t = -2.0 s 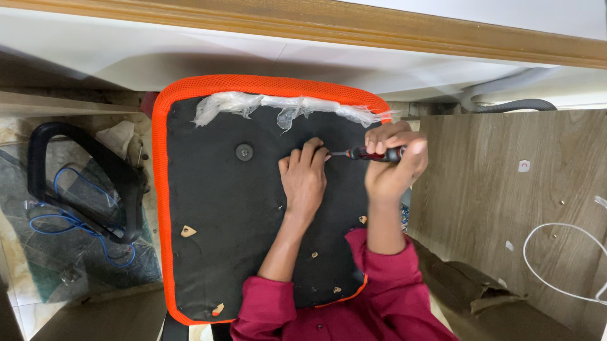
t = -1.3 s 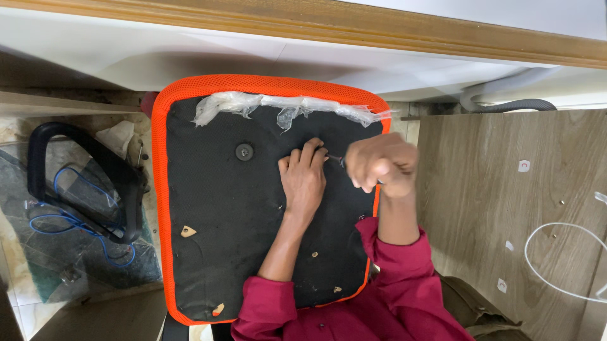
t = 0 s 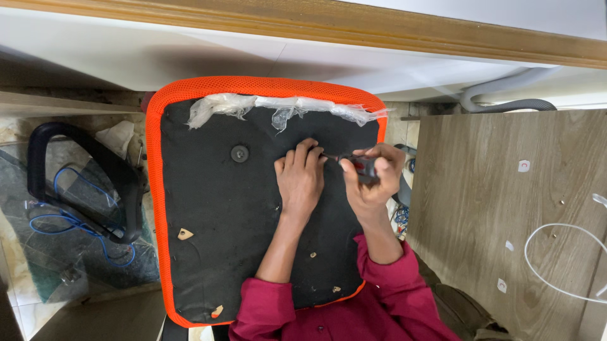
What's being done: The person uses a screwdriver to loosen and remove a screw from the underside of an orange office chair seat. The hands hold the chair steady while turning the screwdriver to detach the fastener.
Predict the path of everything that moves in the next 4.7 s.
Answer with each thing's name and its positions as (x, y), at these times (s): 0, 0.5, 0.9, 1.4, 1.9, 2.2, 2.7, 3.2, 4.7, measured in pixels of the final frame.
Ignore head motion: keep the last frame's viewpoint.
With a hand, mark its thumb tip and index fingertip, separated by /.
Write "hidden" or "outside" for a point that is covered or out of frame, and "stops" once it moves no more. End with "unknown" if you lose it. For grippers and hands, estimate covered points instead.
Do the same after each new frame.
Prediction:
red and black screwdriver: (354, 163) (351, 158) (350, 156) (323, 172) (341, 156) (343, 157) (352, 156) (343, 158) (336, 157)
right hand: (343, 158)/(381, 157) (347, 162)/(375, 146) (346, 164)/(373, 150) (310, 173)/(328, 176) (336, 164)/(364, 156) (340, 164)/(373, 155) (344, 158)/(382, 145) (340, 164)/(367, 154) (330, 164)/(355, 154)

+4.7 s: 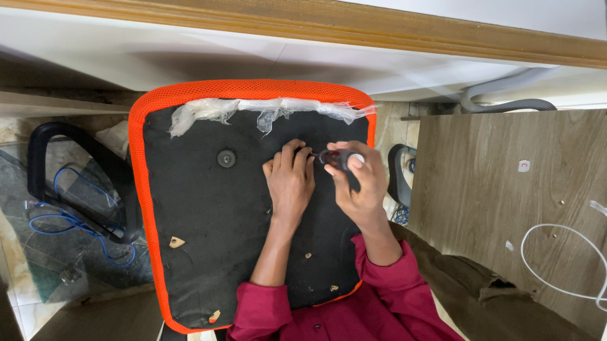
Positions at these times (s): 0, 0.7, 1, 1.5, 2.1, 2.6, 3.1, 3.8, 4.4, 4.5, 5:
right hand: (329, 165)/(354, 155) (339, 165)/(377, 153) (339, 166)/(372, 152) (339, 165)/(371, 154) (342, 165)/(368, 150) (332, 165)/(363, 158) (335, 166)/(364, 156) (330, 164)/(356, 156) (333, 163)/(365, 150) (338, 164)/(364, 149) (331, 164)/(363, 157)

